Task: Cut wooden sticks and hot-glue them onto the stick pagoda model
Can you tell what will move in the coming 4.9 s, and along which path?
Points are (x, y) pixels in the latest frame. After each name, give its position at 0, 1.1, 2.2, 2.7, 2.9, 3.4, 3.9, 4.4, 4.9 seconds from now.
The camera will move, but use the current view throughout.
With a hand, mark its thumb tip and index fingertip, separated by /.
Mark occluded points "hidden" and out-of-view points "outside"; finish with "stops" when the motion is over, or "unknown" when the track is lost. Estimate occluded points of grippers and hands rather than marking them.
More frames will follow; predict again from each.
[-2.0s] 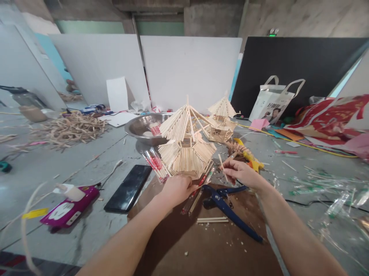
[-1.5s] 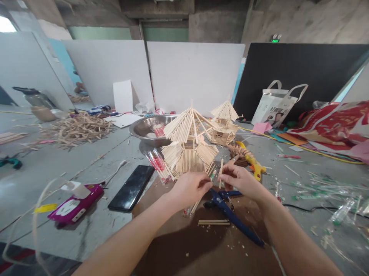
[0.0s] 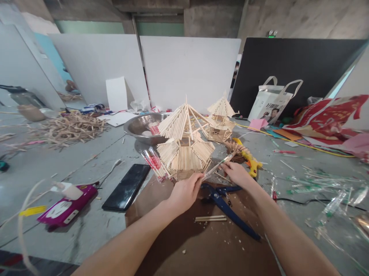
bare wooden stick: hidden hidden hidden hidden (212, 182) (232, 163) (236, 154) (228, 155) (182, 145)
chopstick in green-printed wrapper: (214, 169) (210, 197) stops
red-printed clear chopstick wrapper: hidden hidden (205, 181) (208, 186) (212, 189) (214, 184) (197, 180) (194, 186) (190, 194)
left hand: (201, 183)/(203, 178) (198, 185)/(203, 181) (206, 198)/(211, 199) (208, 206)/(214, 205) (211, 212)/(217, 213) (205, 203)/(206, 204) (193, 183)/(192, 186) (216, 175)/(213, 182) (182, 146)/(187, 152)
right hand: (221, 164)/(221, 172) (219, 164)/(218, 170) (239, 149)/(231, 150) (210, 170)/(210, 163) (210, 170)/(207, 167) (237, 156)/(238, 152) (238, 153)/(238, 148) (219, 167)/(217, 161) (223, 168)/(218, 163)

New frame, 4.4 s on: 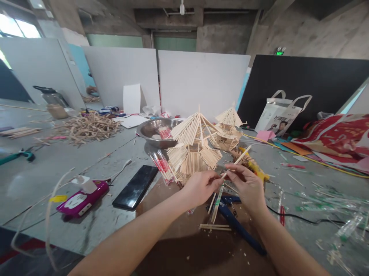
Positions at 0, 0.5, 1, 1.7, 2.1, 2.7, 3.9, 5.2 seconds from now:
bare wooden stick: (236, 162) (194, 149) (196, 151) (195, 154) (193, 153) (192, 152) (193, 152) (218, 179)
red-printed clear chopstick wrapper: (203, 192) (202, 199) stops
left hand: (224, 181)/(221, 188) (195, 150)/(198, 156) (199, 154)/(202, 149) (197, 153)/(201, 152) (196, 152)/(198, 151) (196, 151)/(198, 150) (197, 151)/(198, 151) (216, 192)/(218, 187)
right hand: (228, 173)/(226, 167) (232, 173)/(227, 169) (228, 176)/(224, 179) (226, 178)/(222, 181) (226, 178)/(221, 181) (226, 179)/(221, 182) (225, 180)/(221, 183) (239, 225)/(233, 212)

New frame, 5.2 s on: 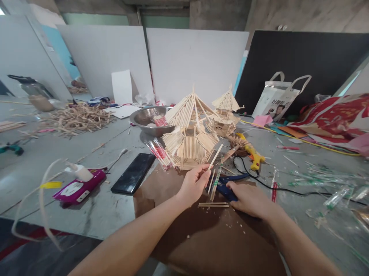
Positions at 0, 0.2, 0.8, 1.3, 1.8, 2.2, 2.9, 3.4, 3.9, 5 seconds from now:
blue-handled cutter: (229, 192) (228, 185) (235, 176) (225, 175) (223, 171) (237, 167) (239, 162) (233, 172) (238, 171) (226, 178)
bare wooden stick: (213, 160) (217, 164) (213, 159) (228, 173) (236, 182) (207, 158) (199, 152) (220, 164) (218, 162) (222, 170)
left hand: (211, 172)/(214, 168) (213, 175)/(215, 171) (209, 173)/(212, 168) (218, 187)/(223, 180) (221, 192)/(227, 187) (203, 169)/(207, 163) (201, 163)/(203, 158) (215, 179)/(217, 171) (212, 176)/(214, 169) (210, 184)/(210, 183)
right hand: (234, 202)/(229, 191) (237, 193)/(229, 183) (243, 183)/(237, 176) (233, 184)/(224, 177) (233, 184)/(225, 176) (246, 176)/(238, 167) (238, 184)/(236, 178) (232, 180)/(227, 177) (231, 185)/(225, 179) (232, 190)/(226, 171)

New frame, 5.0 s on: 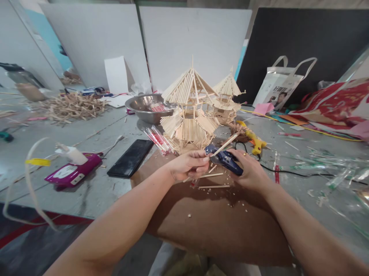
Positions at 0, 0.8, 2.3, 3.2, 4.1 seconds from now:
left hand: (209, 163)/(208, 163) (212, 154)/(210, 161) (216, 157)/(215, 166) (216, 159)/(213, 168) (215, 156)/(213, 165)
right hand: (231, 171)/(225, 152) (233, 171)/(227, 155) (230, 171)/(226, 167) (230, 172)/(225, 162) (229, 171)/(224, 163)

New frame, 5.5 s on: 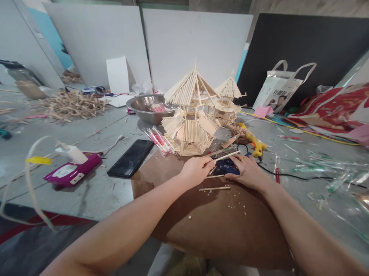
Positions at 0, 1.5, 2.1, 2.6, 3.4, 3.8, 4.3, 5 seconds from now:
bare wooden stick: (225, 156) hidden (216, 176) (217, 176) (229, 164) (226, 162) (226, 162) (195, 104)
wooden stick offcut: hidden (182, 168) (186, 171) (188, 174) (188, 169) (190, 169) (194, 170) (194, 170)
left hand: (216, 162)/(212, 170) (215, 177)/(209, 181) (213, 173)/(209, 175) (214, 173)/(210, 175) (214, 166)/(208, 172) (212, 164)/(212, 164) (220, 169)/(217, 173) (193, 110)/(193, 116)
right hand: (226, 174)/(227, 157) (221, 177)/(222, 183) (221, 175)/(221, 177) (221, 173)/(222, 177) (230, 160)/(228, 166) (232, 159)/(231, 157) (233, 159)/(231, 156) (231, 163)/(228, 162)

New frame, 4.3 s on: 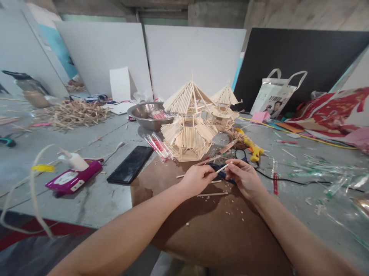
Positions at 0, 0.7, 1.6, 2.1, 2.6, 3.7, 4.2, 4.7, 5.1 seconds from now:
bare wooden stick: (223, 168) (192, 113) (194, 111) (193, 110) (191, 107) stops
left hand: (217, 174)/(215, 179) (190, 118)/(191, 124) (189, 115)/(191, 120) (191, 112)/(190, 116) stops
right hand: (230, 165)/(227, 162) (228, 168)/(225, 168) (228, 168)/(225, 168) (226, 169)/(223, 170) stops

